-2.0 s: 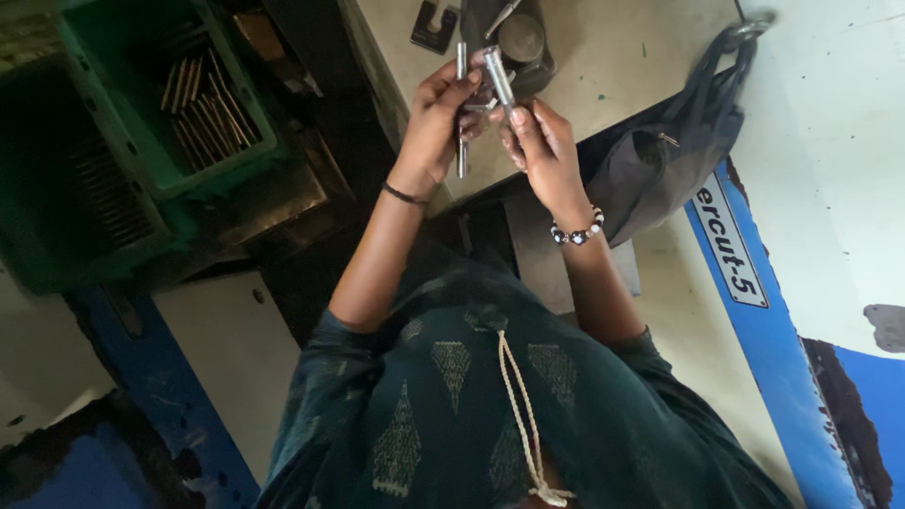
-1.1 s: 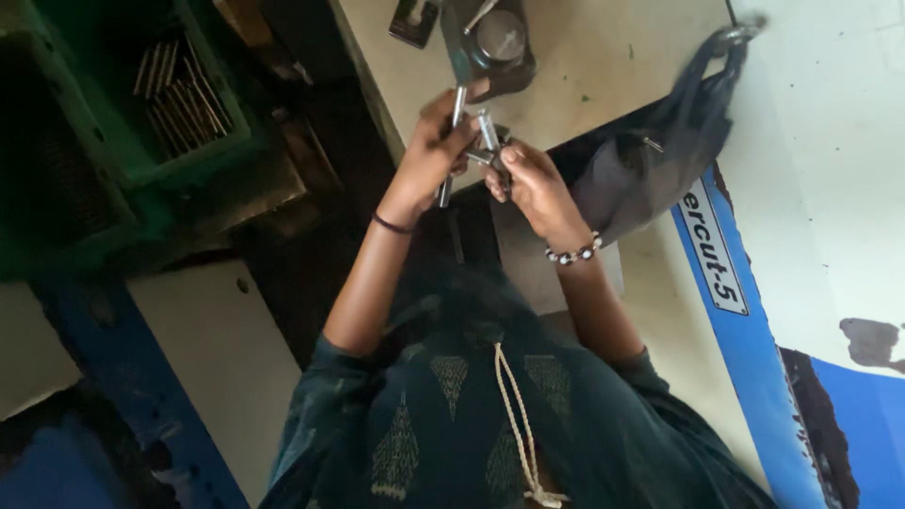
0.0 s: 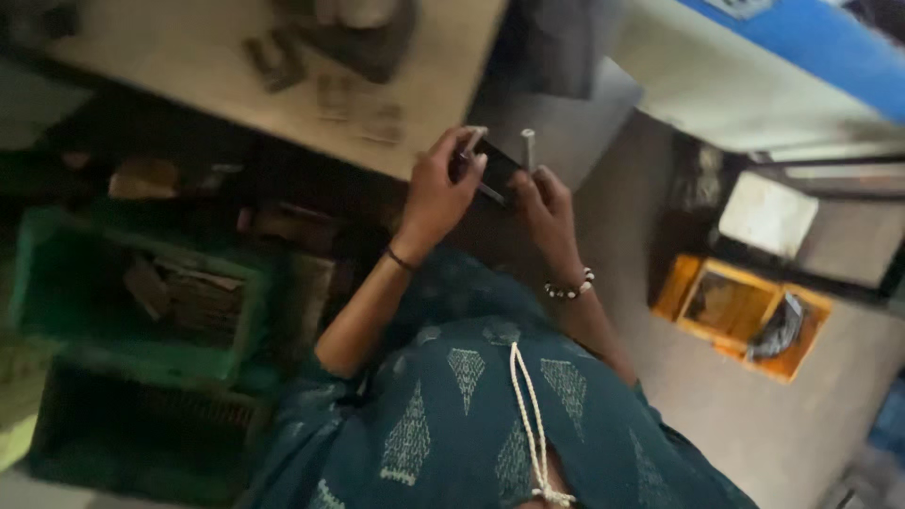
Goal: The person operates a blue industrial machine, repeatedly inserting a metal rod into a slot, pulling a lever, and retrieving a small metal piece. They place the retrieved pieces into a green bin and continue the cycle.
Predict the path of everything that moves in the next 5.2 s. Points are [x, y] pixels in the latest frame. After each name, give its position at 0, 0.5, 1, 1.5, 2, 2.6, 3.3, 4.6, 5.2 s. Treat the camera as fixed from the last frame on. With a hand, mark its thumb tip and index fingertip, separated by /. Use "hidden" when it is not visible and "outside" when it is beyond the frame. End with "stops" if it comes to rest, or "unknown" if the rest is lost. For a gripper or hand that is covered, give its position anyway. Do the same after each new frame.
slim steel rod: [465, 153] [706, 324] [833, 385] outside outside outside outside outside outside
slim steel rod: [530, 167] [720, 321] [790, 396] outside outside outside outside hidden hidden
left hand: [481, 158]/[479, 133] [725, 303]/[744, 298] [864, 369]/[875, 392] outside outside outside outside outside outside
right hand: [522, 181]/[518, 194] [712, 330]/[692, 332] [785, 398]/[764, 394] [903, 312]/[886, 309] outside outside outside outside outside

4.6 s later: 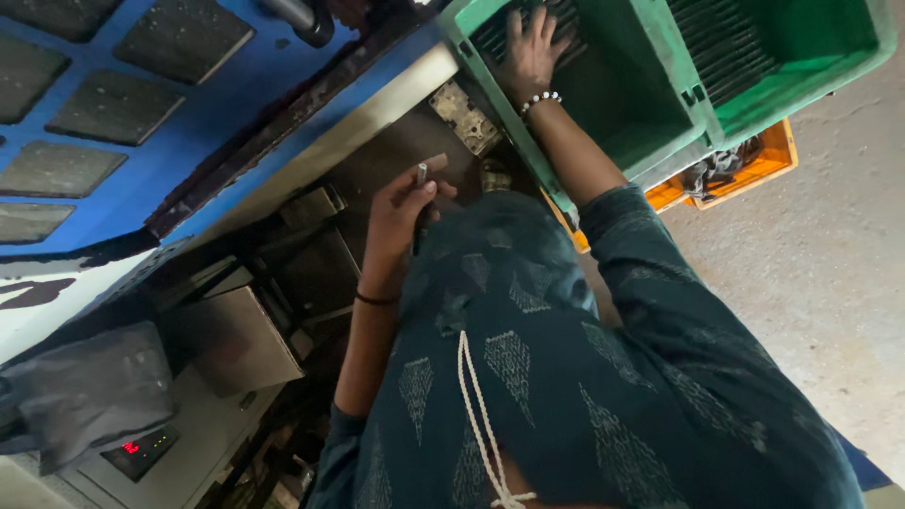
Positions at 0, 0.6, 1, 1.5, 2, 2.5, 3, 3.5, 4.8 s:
slim steel rod: [420, 198] [419, 190] [398, 203] [413, 196] [421, 199] [440, 182] [366, 132] [237, 75] [228, 69]
left hand: [432, 185]/[442, 159] [430, 176]/[442, 149] [404, 184]/[416, 159] [419, 176]/[433, 152] [426, 178]/[439, 157] [444, 165]/[462, 145] [347, 128]/[358, 81] outside outside
right hand: [486, 60]/[518, 5] [493, 46]/outside [528, 78]/[535, 16] [518, 94]/[539, 25] [525, 83]/[535, 31] [518, 74]/[534, 36] [408, 141]/[401, 129] [245, 111]/[242, 83] [252, 89]/[256, 72]

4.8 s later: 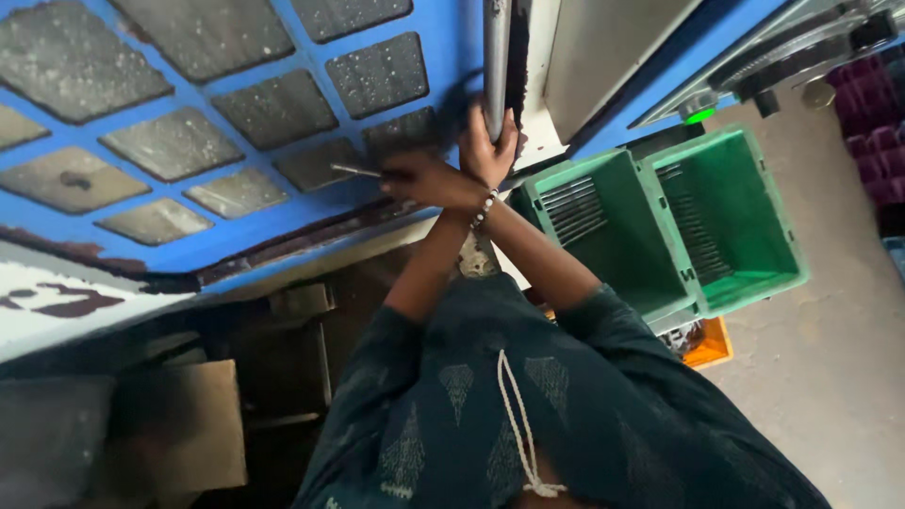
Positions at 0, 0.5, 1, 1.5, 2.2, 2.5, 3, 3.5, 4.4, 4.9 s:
slim steel rod: [371, 173] [380, 167] [386, 187] [397, 203] [401, 192] [415, 138] [428, 137] [432, 133] [398, 176] [399, 203]
left hand: [512, 113]/[487, 90] [510, 114]/[458, 77] [514, 118]/[463, 81] [512, 121]/[495, 87] [508, 117]/[454, 91] [506, 116]/[455, 88] [508, 118]/[460, 94] [507, 118]/[463, 98] [503, 115]/[463, 90] [508, 115]/[465, 90]
right hand: [384, 190]/[387, 180] [399, 189]/[390, 168] [402, 200]/[399, 183] [413, 217]/[411, 202] [415, 204]/[412, 184] [420, 169]/[420, 147] [429, 169]/[427, 149] [426, 165]/[427, 143] [411, 192]/[407, 170] [414, 219]/[409, 195]

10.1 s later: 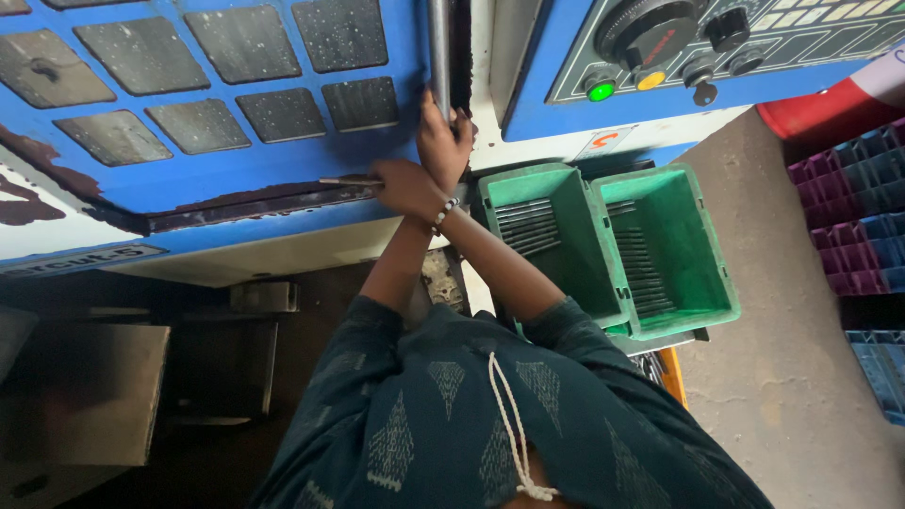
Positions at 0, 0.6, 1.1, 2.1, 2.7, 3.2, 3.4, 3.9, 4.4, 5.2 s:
slim steel rod: [359, 181] [360, 182] [359, 182] [362, 183] [360, 182] [359, 187] [355, 184] [350, 185] [352, 184] [359, 208]
left hand: [462, 113]/[428, 87] [463, 114]/[430, 83] [461, 113]/[428, 85] [464, 115]/[430, 85] [464, 115]/[427, 84] [463, 114]/[406, 73] [466, 116]/[409, 73] [467, 116]/[412, 67] [468, 120]/[417, 66] [470, 121]/[447, 85]
right hand: [372, 191]/[372, 178] [375, 189]/[374, 178] [377, 188]/[374, 179] [375, 189]/[374, 180] [377, 188]/[373, 178] [371, 194]/[374, 182] [373, 189]/[372, 179] [367, 195]/[365, 183] [368, 191]/[365, 187] [364, 208]/[364, 201]

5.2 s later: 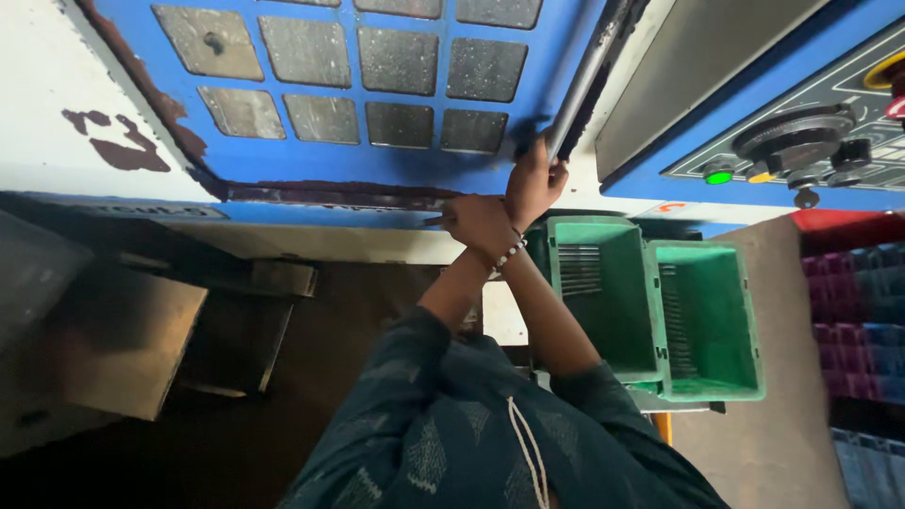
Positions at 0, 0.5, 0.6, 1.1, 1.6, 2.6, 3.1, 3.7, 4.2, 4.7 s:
slim steel rod: [440, 222] [435, 232] [428, 221] [420, 212] [424, 220] [381, 234] [384, 237] [392, 240] [440, 225] [452, 231]
blue sliding machine door with window grid and bar handle: [361, 64] [361, 64] [361, 64] [361, 64] [334, 53] [270, 47] [267, 53] [277, 52] [341, 58] [343, 57]
left hand: [564, 166]/[552, 130] [564, 167]/[550, 133] [562, 171]/[552, 137] [563, 175]/[557, 147] [545, 157]/[530, 134] [464, 148]/[443, 124] [455, 144]/[437, 124] [458, 141]/[443, 126] [522, 148]/[502, 128] [548, 152]/[532, 132]
right hand: [445, 223]/[445, 216] [439, 235]/[444, 225] [437, 221]/[437, 212] [419, 206]/[428, 200] [412, 201]/[420, 201] [362, 227]/[372, 221] [358, 223]/[372, 222] [368, 231]/[381, 223] [428, 217]/[432, 213] [437, 222]/[440, 214]

